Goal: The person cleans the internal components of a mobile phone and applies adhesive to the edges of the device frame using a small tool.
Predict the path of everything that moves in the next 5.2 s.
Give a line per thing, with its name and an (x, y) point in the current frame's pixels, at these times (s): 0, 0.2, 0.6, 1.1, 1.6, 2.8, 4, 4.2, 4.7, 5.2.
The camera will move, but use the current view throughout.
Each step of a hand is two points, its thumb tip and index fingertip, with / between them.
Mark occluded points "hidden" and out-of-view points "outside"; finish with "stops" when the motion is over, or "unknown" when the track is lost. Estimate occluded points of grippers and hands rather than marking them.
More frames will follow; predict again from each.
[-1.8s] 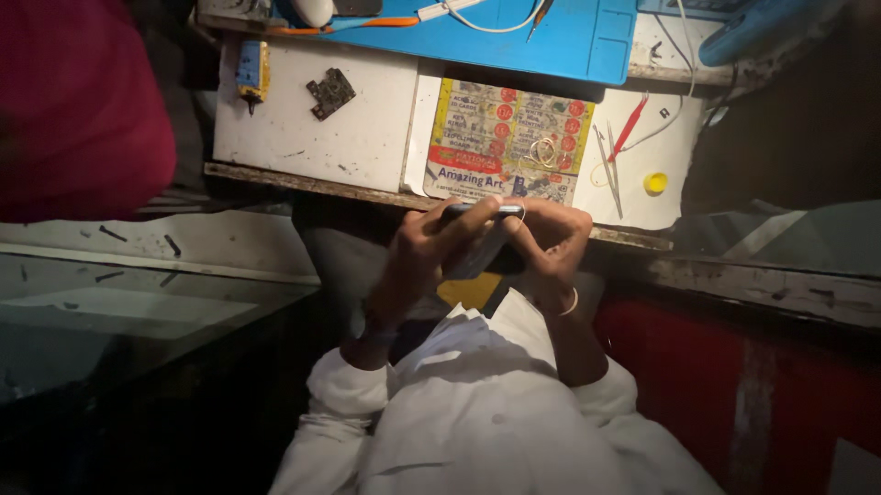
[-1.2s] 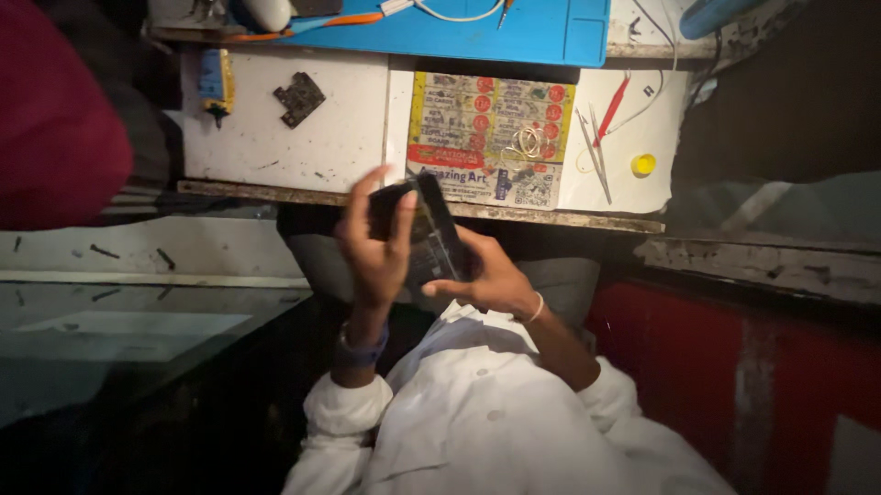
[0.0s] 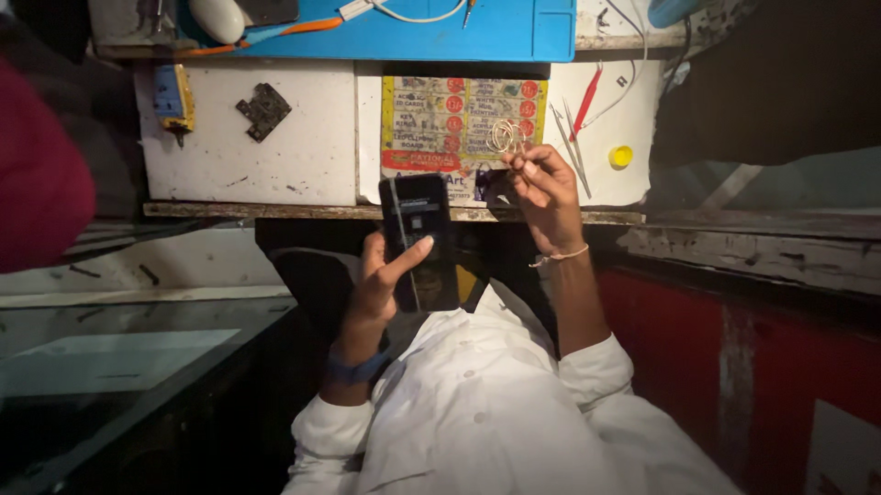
black smartphone: (420, 242) (425, 241) (446, 250) (346, 167) (348, 145) (407, 266) (411, 252) (449, 233) (353, 240) (416, 250)
thin beige rubber band: (403, 241) (410, 240) (426, 248) (338, 182) (339, 170) hidden hidden hidden (337, 245) hidden
thin beige rubber band: (518, 148) (521, 154) (483, 191) (415, 237) (481, 201) hidden hidden hidden (367, 237) hidden
thin beige rubber band: hidden hidden hidden hidden hidden (442, 246) hidden hidden (424, 218) (483, 195)
left hand: (429, 248)/(430, 238) (434, 246)/(437, 239) (442, 234)/(434, 253) (316, 149)/(336, 144) (317, 148)/(331, 126) (414, 255)/(408, 210) (429, 241)/(443, 221) (451, 251)/(455, 237) (370, 209)/(392, 209) (429, 251)/(435, 237)
right hand: (527, 165)/(528, 157) (534, 166)/(534, 150) (505, 183)/(499, 183) (479, 304)/(470, 323) (559, 212)/(522, 172) (467, 231)/(464, 230) (574, 141)/(570, 145) (486, 230)/(485, 188) (603, 215)/(602, 242) (529, 170)/(544, 91)

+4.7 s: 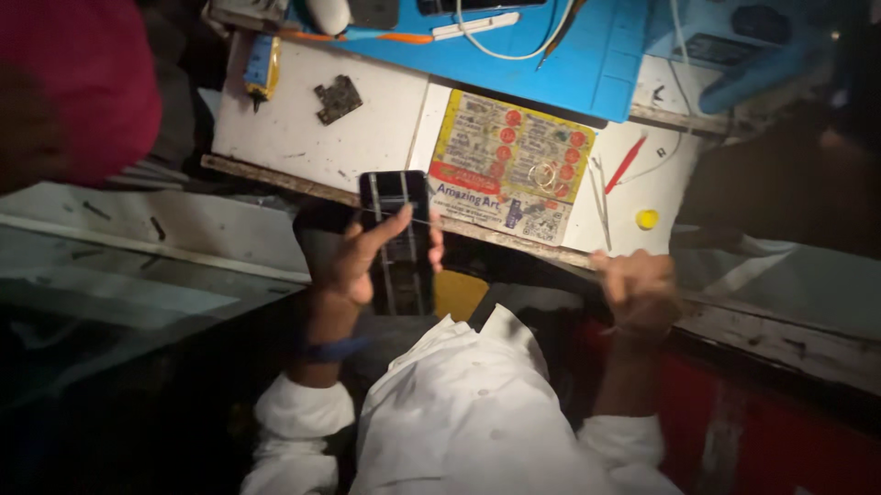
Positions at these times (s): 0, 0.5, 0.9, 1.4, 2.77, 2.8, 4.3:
black smartphone: (398, 242) (453, 264) (461, 277) (423, 266) (469, 273) (466, 272) (462, 285)
thin beige rubber band: (461, 238) (520, 229) (491, 245) (453, 265) (460, 274) (457, 272) hidden
left hand: (422, 217)/(440, 222) (467, 268)/(474, 257) (461, 295)/(456, 277) (442, 264)/(445, 260) (470, 300)/(448, 284) (470, 298)/(454, 281) (477, 301)/(480, 276)
right hand: (634, 271)/(627, 296) (569, 215)/(597, 147) (492, 285)/(489, 212) (492, 313)/(499, 306) (474, 295)/(479, 298) (474, 293)/(480, 298) (546, 237)/(535, 200)

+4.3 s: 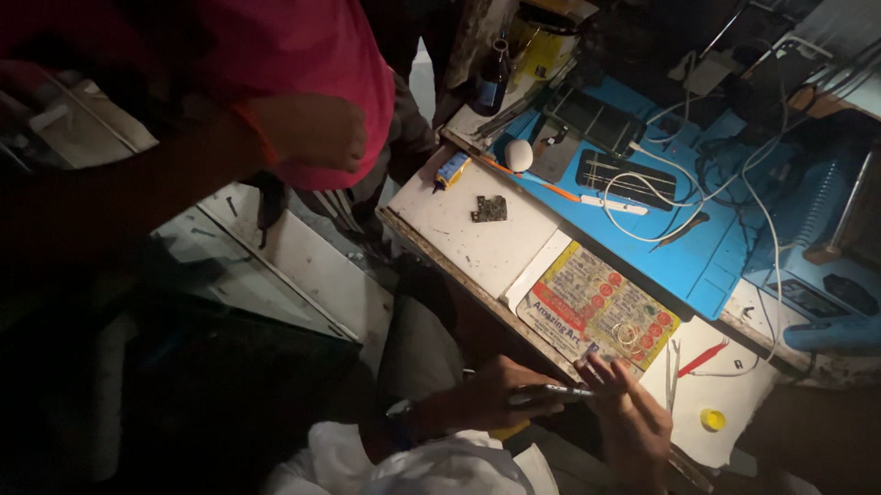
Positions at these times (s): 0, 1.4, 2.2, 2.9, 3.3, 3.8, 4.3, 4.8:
black smartphone: (548, 395) (539, 397) (559, 409) (570, 421) (571, 425) (567, 420) (559, 424) (571, 417)
thin beige rubber band: hidden hidden (562, 407) (578, 415) (576, 416) (572, 417) (568, 417) (584, 410)
thin beige rubber band: hidden (546, 366) (536, 385) hidden hidden (540, 381) (535, 388) (546, 378)
left hand: (558, 413)/(566, 395) (558, 387)/(554, 384) (564, 341)/(547, 370) (574, 363)/(550, 376) (575, 368)/(540, 381) (575, 353)/(564, 364) (583, 348)/(555, 376) (582, 341)/(571, 359)
right hand: (622, 398)/(619, 364) (563, 414)/(568, 382) (567, 433)/(580, 419) (577, 437)/(564, 426) (583, 440)/(555, 425) (577, 447)/(563, 430) (569, 451)/(570, 443) (590, 444)/(581, 430)

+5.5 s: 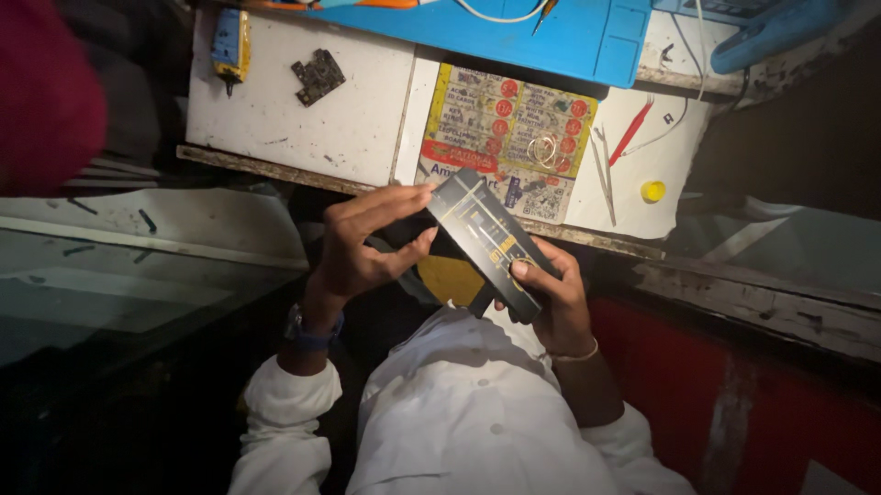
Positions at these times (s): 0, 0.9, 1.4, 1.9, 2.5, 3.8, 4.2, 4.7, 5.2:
black smartphone: (493, 245) (512, 217) (480, 212) (437, 220) (459, 228) (467, 190) (500, 237) (493, 253) (463, 230)
thin beige rubber band: (480, 253) (500, 222) hidden hidden (445, 224) hidden hidden hidden (447, 226)
thin beige rubber band: (504, 235) (523, 210) (487, 214) (452, 217) (474, 226) hidden hidden hidden (481, 226)
thin beige rubber band: (463, 201) (493, 173) (459, 176) (426, 179) (457, 177) (472, 164) (471, 172) (468, 184) (465, 198)
thin beige rubber band: hidden hidden (557, 131) (559, 126) (588, 166) hidden (554, 214) (519, 233) (546, 208)
left hand: (429, 230)/(426, 194) (540, 380)/(558, 342) (469, 215)/(471, 201) (440, 202)/(465, 195) (446, 195)/(492, 208) (494, 222)/(486, 212) (494, 255)/(500, 229) (501, 259)/(496, 233) (494, 232)/(500, 226)
right hand: (517, 264)/(501, 254) (527, 240)/(513, 224) (497, 243)/(491, 220) (552, 148)/(556, 134) (592, 169)/(590, 167) (539, 257)/(516, 258) (541, 238)/(540, 218) (532, 263)/(534, 271) (607, 199)/(619, 155)

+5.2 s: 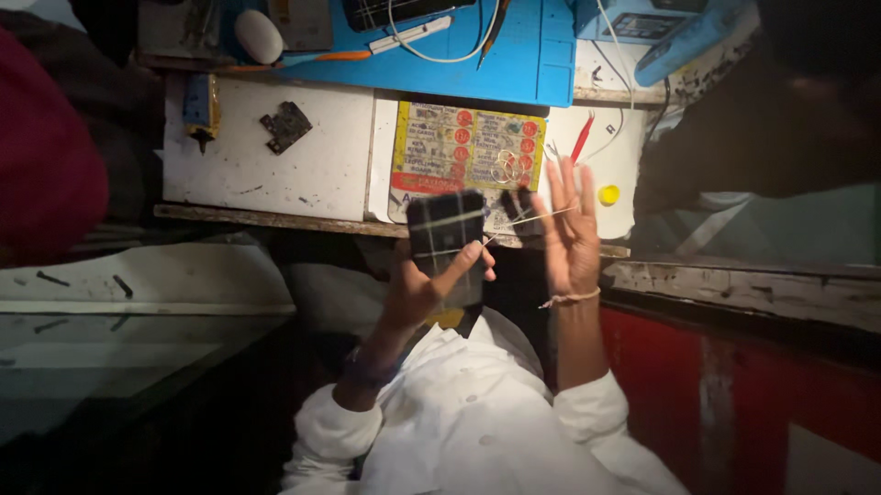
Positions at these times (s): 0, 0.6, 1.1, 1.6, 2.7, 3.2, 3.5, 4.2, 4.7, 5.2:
black smartphone: (447, 250) (472, 281) (421, 247) (444, 280) (424, 265) (462, 303) (463, 307) (436, 283) (422, 278) (399, 240)
thin beige rubber band: (432, 247) (418, 248) (406, 248) hidden (403, 264) hidden hidden hidden (407, 278) (387, 251)
thin beige rubber band: (464, 245) (448, 244) (435, 243) hidden (438, 261) hidden hidden hidden (435, 278) (409, 240)
thin beige rubber band: (446, 220) (427, 211) (412, 203) hidden (420, 212) hidden hidden hidden (423, 238) (373, 198)
thin beige rubber band: (523, 223) (510, 228) (499, 232) hidden (478, 266) (464, 292) (490, 295) (439, 275) (421, 262) (389, 225)
thin beige rubber band: hidden hidden hidden hidden hidden hidden hidden (513, 162) (519, 163) (527, 215)
left hand: (477, 248)/(482, 242) (456, 312)/(444, 304) (449, 238)/(455, 236) (436, 298)/(419, 281) (444, 263)/(458, 266) (474, 312)/(472, 291) (464, 318)/(459, 299) (434, 305)/(413, 288) (441, 265)/(447, 266) (410, 231)/(419, 223)
right hand: (577, 208)/(583, 168) (494, 313)/(468, 292) (580, 238)/(587, 210) (451, 308)/(425, 255) (588, 279)/(574, 307) (501, 316)/(498, 245) (471, 344)/(460, 290) (474, 243)/(472, 225) (523, 167)/(523, 167) (540, 217)/(537, 204)

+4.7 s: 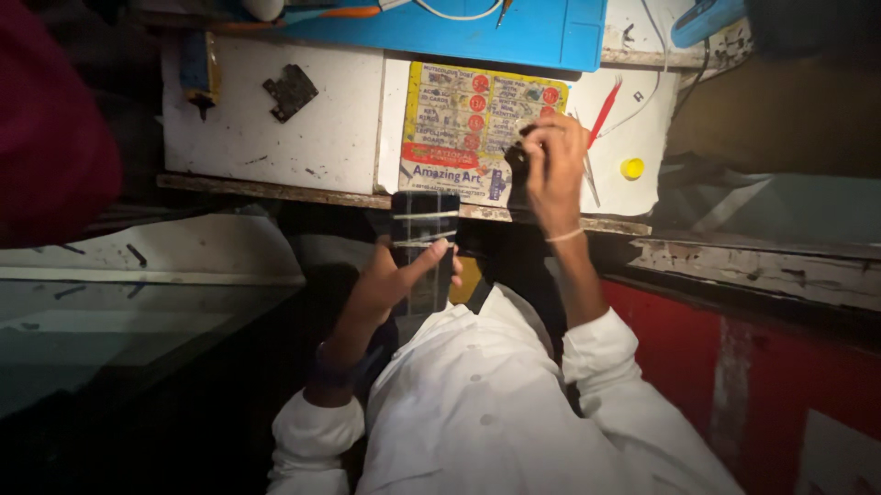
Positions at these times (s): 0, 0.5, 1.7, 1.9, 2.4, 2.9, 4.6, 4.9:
black smartphone: (424, 258) (400, 218) (411, 244) (443, 257) (443, 264) (460, 252) (462, 188) (440, 243)
thin beige rubber band: (409, 258) (388, 229) hidden hidden hidden hidden hidden hidden
thin beige rubber band: (438, 258) (411, 218) hidden hidden hidden hidden hidden hidden
thin beige rubber band: (425, 216) (373, 174) hidden hidden hidden hidden hidden hidden
thin beige rubber band: (423, 243) (390, 204) hidden hidden hidden hidden hidden hidden
thin beige rubber band: (530, 135) (536, 192) (466, 242) (478, 251) (466, 256) (472, 241) (534, 165) (438, 228)
left hand: (444, 245)/(450, 246) (412, 210)/(421, 200) (427, 234)/(440, 213) (399, 261)/(419, 227) (432, 287)/(452, 265) (444, 263)/(454, 243) (479, 213)/(474, 203) (443, 262)/(437, 251)
right hand: (534, 139)/(534, 140) (550, 194)/(547, 180) (447, 259)/(452, 239) (469, 262)/(468, 245) (472, 273)/(469, 261) (475, 259)/(468, 251) (509, 182)/(519, 106) (466, 271)/(416, 222)

